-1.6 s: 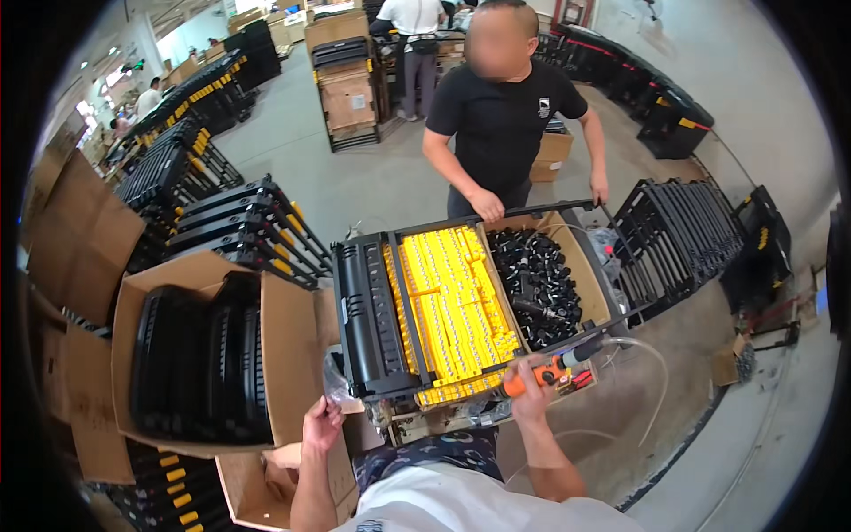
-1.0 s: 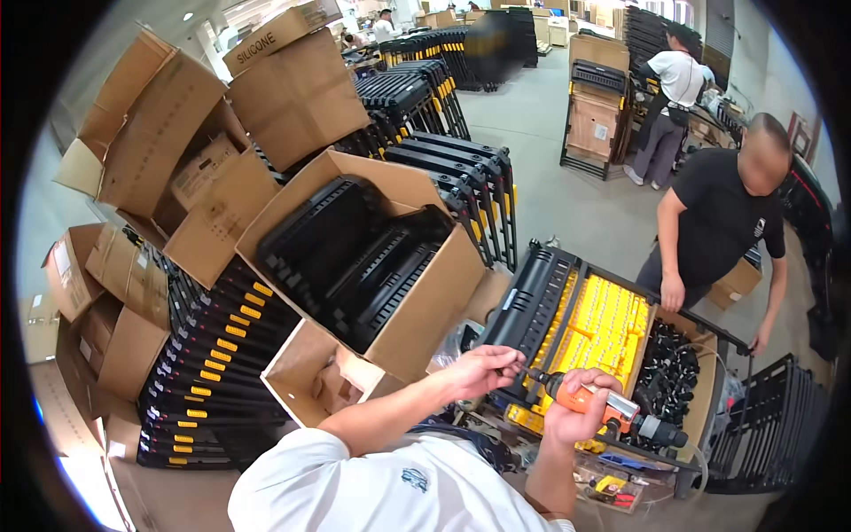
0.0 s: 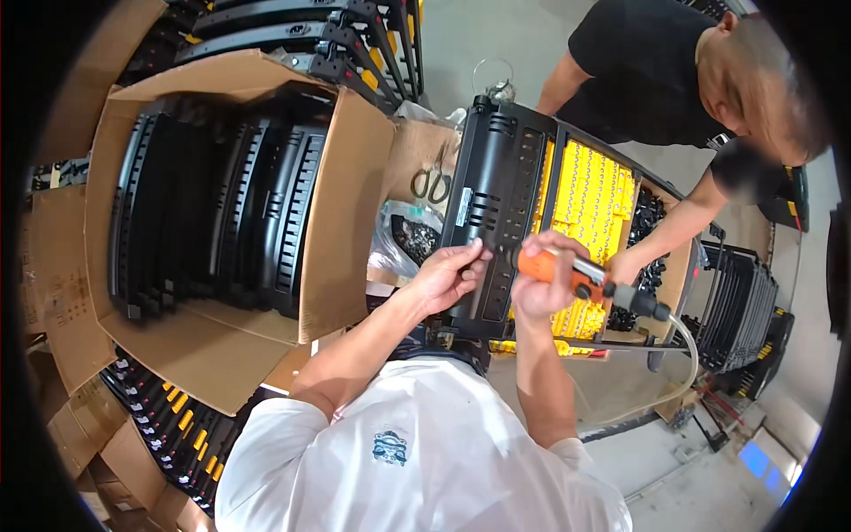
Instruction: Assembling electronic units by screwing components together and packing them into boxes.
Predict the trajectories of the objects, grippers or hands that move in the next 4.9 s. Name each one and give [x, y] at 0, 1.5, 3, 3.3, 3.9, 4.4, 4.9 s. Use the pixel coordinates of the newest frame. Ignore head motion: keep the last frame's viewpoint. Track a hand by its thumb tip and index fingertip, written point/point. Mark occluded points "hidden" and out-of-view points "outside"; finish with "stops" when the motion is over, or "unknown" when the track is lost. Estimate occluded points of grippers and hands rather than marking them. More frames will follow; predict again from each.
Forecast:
orange pneumatic screwdriver: [569, 274] [502, 216] [599, 253] [589, 251] [563, 125] [525, 96] [520, 89]
left hand: [476, 242]/[485, 255] [415, 256]/[424, 253] [473, 226]/[480, 220] [469, 228]/[472, 223] [428, 255]/[419, 254] [434, 300]/[429, 286] [404, 262]/[412, 263]
right hand: [572, 258]/[560, 242] [460, 203]/[466, 195] [603, 240]/[585, 225] [586, 235]/[575, 221] [541, 102]/[542, 104] [494, 81]/[498, 83] [485, 79]/[492, 79]

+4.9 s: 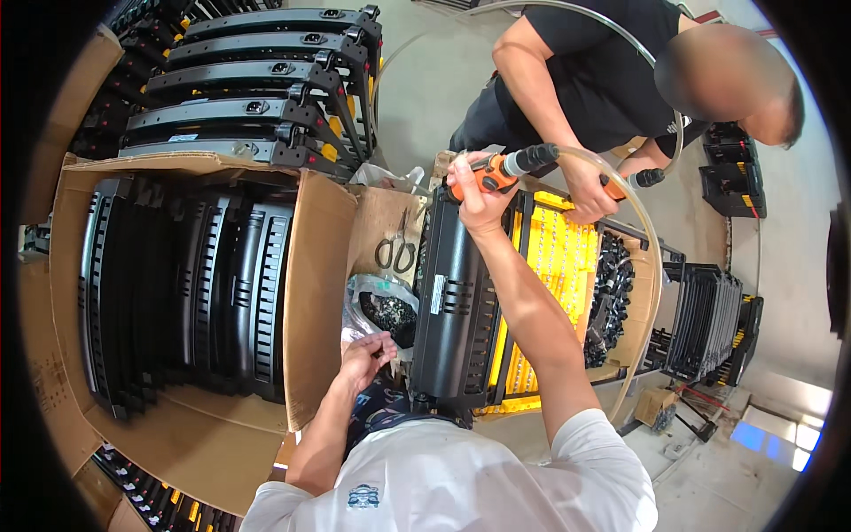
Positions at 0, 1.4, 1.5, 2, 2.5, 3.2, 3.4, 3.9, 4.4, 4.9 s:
orange pneumatic screwdriver: [495, 172] [554, 481] [546, 482] [494, 426] [466, 405] [456, 409] [460, 408] [524, 480] [547, 501] [547, 492]
left hand: [379, 337]/[387, 337] [451, 435]/[454, 435] [449, 434]/[449, 436] [388, 413]/[401, 409] [394, 421]/[404, 416] [393, 423]/[404, 421] [402, 427]/[412, 429] [413, 422]/[426, 424] [468, 431]/[474, 437] [477, 428]/[480, 433]
right hand: [458, 162]/[466, 161] [557, 474]/[545, 463] [551, 478]/[539, 466] [475, 414]/[470, 407] [430, 397]/[434, 392] [423, 402]/[426, 394] [422, 399]/[428, 389] [518, 472]/[509, 459] [547, 498]/[545, 482] [550, 488]/[548, 471]

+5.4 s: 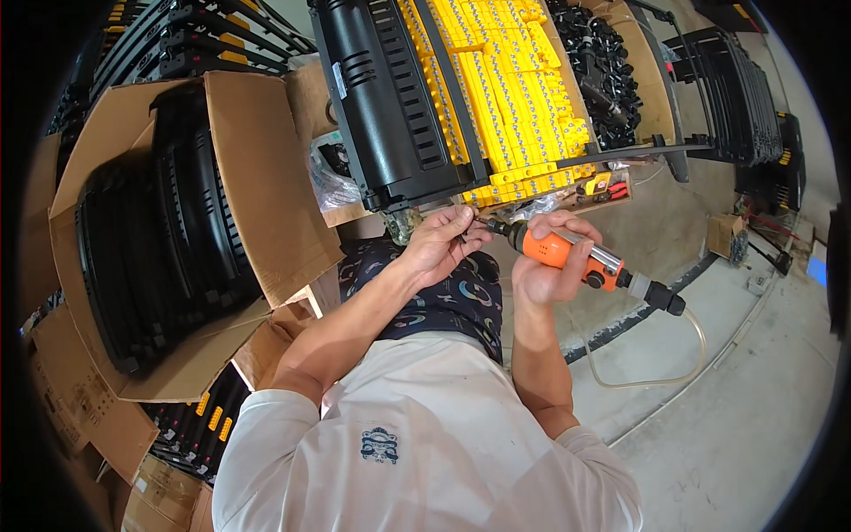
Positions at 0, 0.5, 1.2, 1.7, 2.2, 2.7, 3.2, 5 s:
orange pneumatic screwdriver: [580, 258] [561, 235] [528, 217] [525, 199] [565, 249] [621, 327] [631, 349] hidden
left hand: [464, 206]/[478, 215] [466, 195]/[479, 197] [467, 197]/[482, 203] [435, 237]/[448, 244] [357, 209]/[364, 211] [331, 184]/[331, 178] [446, 265]/[447, 268] [763, 128]/[758, 118]
right hand: [592, 246]/[574, 222] [559, 218]/[553, 196] [487, 198]/[501, 177] [481, 184]/[491, 167] [539, 232]/[540, 216] [615, 306]/[619, 306] [634, 335]/[633, 339] [723, 224]/[720, 222]

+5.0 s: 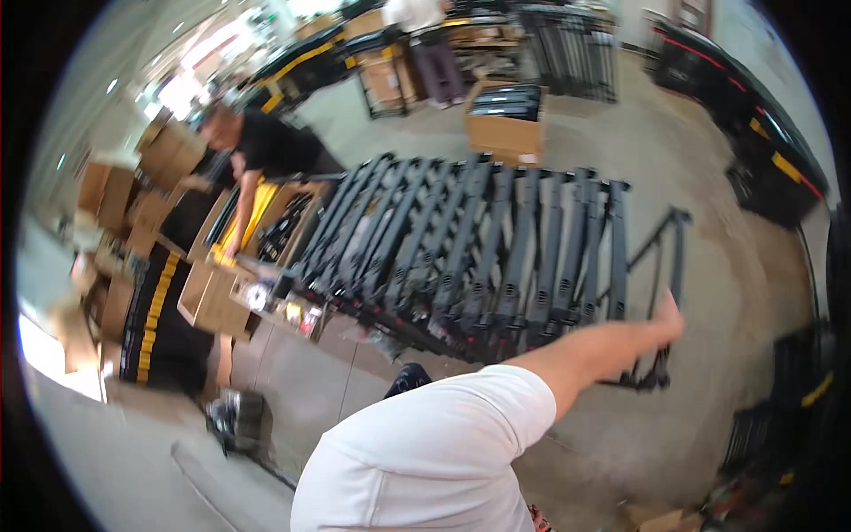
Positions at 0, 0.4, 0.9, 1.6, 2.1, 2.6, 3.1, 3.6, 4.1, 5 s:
orange pneumatic screwdriver: hidden [553, 467] [436, 465] [215, 308] [214, 278] [225, 275] [214, 296] [246, 315] [253, 326] [203, 248]
black metal frame: [661, 299] [670, 386] [461, 444] [312, 186] [310, 237] [317, 247] stops
yellow plastic strip: hidden hidden hidden hidden hidden hidden hidden [264, 214] [265, 220] [221, 262]
left hand: [661, 312]/[654, 294] [650, 405]/[665, 384] [230, 396]/[238, 394] [194, 228]/[198, 235] [204, 226]/[205, 231] [222, 224]/[221, 230] [230, 222]/[229, 226] [260, 231]/[264, 224] [263, 223]/[268, 220] [219, 261]/[223, 256]
right hand: [528, 492]/[527, 488] [545, 463]/[540, 459] [456, 464]/[457, 454] [213, 308]/[219, 301] [212, 274]/[217, 272] [225, 268]/[231, 265] [216, 289]/[221, 288] [247, 307]/[250, 309] [254, 317]/[257, 319] [205, 241]/[206, 242]

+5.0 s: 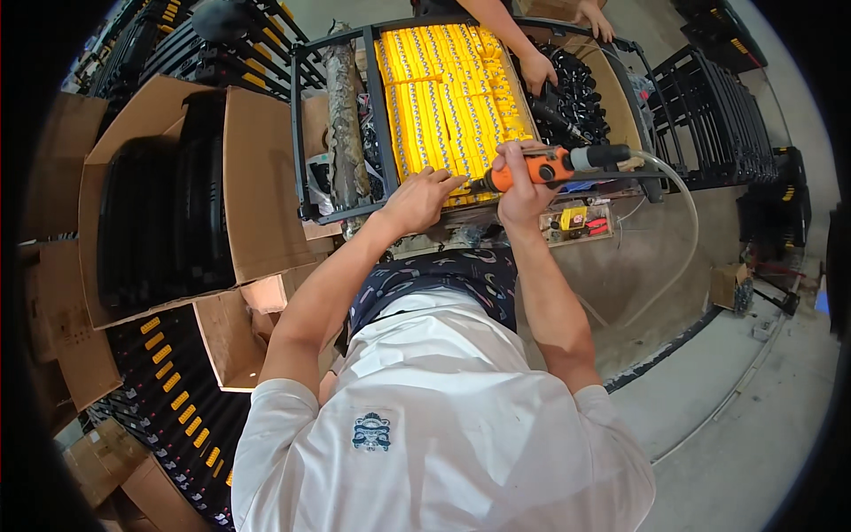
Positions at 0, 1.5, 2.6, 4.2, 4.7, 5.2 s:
orange pneumatic screwdriver: [545, 166] [502, 149] [496, 147] [466, 150] [451, 159] [442, 148]
yellow plastic strip: [463, 197] [459, 190] [461, 192] [438, 198] stops
left hand: [445, 198]/[458, 180] [444, 197]/[457, 180] [451, 193]/[450, 177] [421, 199]/[421, 183] stops
right hand: [514, 146]/[516, 147] [464, 140]/[468, 142] [460, 145]/[464, 145] [427, 151]/[433, 149] [413, 153]/[417, 154] [403, 152]/[407, 154]

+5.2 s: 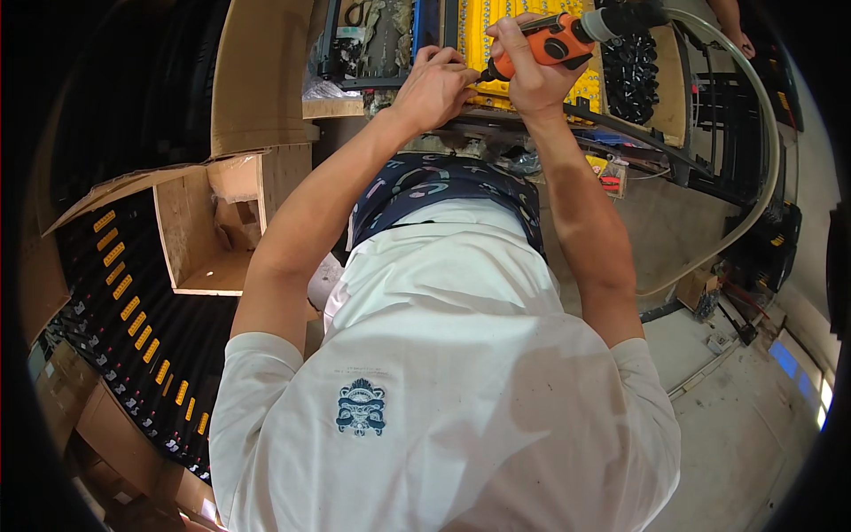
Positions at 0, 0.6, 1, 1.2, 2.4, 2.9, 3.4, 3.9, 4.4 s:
orange pneumatic screwdriver: [552, 40] [535, 41] [535, 45] [525, 52] [559, 200] [536, 193] [535, 178] [536, 187] [530, 162]
black slotted plastic panel: hidden hidden hidden hidden [175, 75] [190, 42] [172, 56] [152, 68] [197, 39]
left hand: [471, 92]/[473, 78] [460, 90]/[473, 73] [460, 85]/[476, 67] [460, 88]/[471, 72] [199, 17]/[189, 20] outside [165, 39]/[165, 44] [108, 102]/[109, 102] [132, 40]/[139, 35]
right hand: [502, 25]/[504, 30] [494, 25]/[503, 29] [490, 27]/[500, 38] [493, 25]/[503, 35] [545, 179]/[546, 180] [521, 169]/[524, 175] [526, 159]/[525, 162] [527, 163]/[538, 164] [509, 141]/[518, 144]

